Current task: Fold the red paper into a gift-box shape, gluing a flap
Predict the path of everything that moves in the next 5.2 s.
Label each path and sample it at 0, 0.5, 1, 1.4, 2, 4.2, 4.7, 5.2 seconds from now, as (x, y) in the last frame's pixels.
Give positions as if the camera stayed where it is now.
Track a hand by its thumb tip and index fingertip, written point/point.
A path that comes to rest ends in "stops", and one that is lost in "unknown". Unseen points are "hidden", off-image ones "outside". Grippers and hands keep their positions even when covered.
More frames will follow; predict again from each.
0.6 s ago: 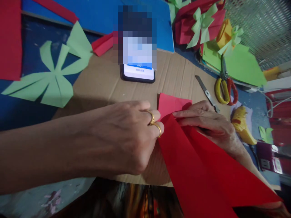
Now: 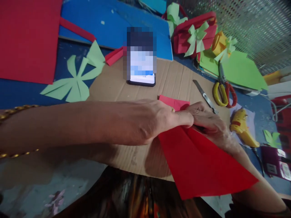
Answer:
partly folded red paper sheet: (196, 154) (196, 148) (186, 151) (185, 150) (183, 150) (186, 148) (180, 150) (161, 151)
right hand: (186, 123)/(175, 128) (187, 122)/(175, 125) (186, 122)/(177, 126) (186, 121)/(177, 126) (185, 122)/(179, 129) (198, 121)/(185, 118) (188, 121)/(185, 123) (205, 112)/(202, 116)

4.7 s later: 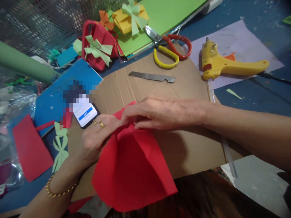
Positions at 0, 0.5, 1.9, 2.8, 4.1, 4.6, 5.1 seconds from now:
partly folded red paper sheet: (130, 162) (135, 163) (141, 159) (145, 144) (143, 144) (145, 130) (146, 135)
right hand: (134, 126)/(130, 131) (147, 103)/(148, 108) (141, 123)/(146, 129) unknown

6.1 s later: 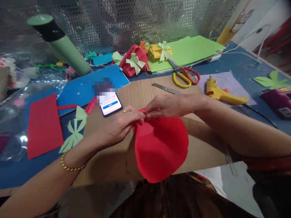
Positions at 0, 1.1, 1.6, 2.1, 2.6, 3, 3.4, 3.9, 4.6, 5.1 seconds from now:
partly folded red paper sheet: (160, 143) (163, 146) (164, 147) (164, 146) (165, 143) (164, 144) (165, 145) (162, 142) (163, 138) (169, 141)
left hand: (135, 119)/(143, 125) (135, 122)/(148, 122) (136, 123)/(146, 127) (137, 123)/(144, 126) (137, 122)/(142, 126) (128, 110)/(134, 102) (143, 120)/(137, 104) (139, 113)/(133, 116) (140, 128)/(142, 129) (140, 128)/(140, 129)

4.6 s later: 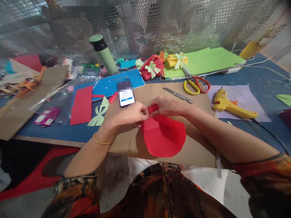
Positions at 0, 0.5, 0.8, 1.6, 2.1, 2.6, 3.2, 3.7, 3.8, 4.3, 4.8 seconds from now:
partly folded red paper sheet: (163, 133) (167, 136) (166, 138) (165, 140) stops
left hand: (145, 121)/(147, 121) (145, 120)/(145, 121) (146, 120)/(147, 119) (149, 119)/(148, 121) (147, 119)/(148, 120) (149, 115)/(146, 120) (112, 100)/(122, 99) (113, 102)/(124, 102) (111, 100)/(121, 98) (108, 99)/(120, 92) (109, 98)/(120, 91)
right hand: (152, 115)/(155, 114) (153, 112)/(155, 112) (153, 113)/(154, 109) stops

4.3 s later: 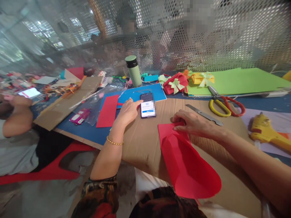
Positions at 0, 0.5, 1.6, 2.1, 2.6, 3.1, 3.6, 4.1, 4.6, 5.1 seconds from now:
partly folded red paper sheet: (186, 163) (185, 163) (185, 163) (185, 163) (185, 162) (184, 163) (185, 163) (181, 158) (180, 158) (183, 160)
left hand: (131, 107)/(142, 102) (132, 106)/(142, 101) (129, 106)/(138, 103) (139, 109)/(147, 108) (143, 119)/(152, 114) (143, 119)/(153, 114) (141, 116)/(147, 108) (159, 116)/(144, 96) (153, 121)/(145, 106) (157, 129)/(151, 113)

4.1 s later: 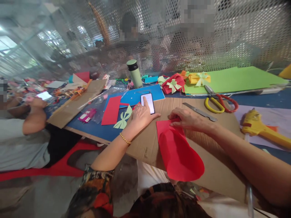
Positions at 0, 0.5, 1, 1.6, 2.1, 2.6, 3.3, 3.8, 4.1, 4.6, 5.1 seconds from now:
left hand: (158, 114)/(143, 96) (152, 119)/(145, 104) (156, 125)/(150, 111) (156, 125)/(151, 113) (156, 125)/(151, 113) (155, 125)/(151, 112) (156, 125)/(151, 112) (156, 125)/(151, 112) (156, 124)/(151, 112) (155, 124)/(149, 112) (149, 116)/(143, 104)

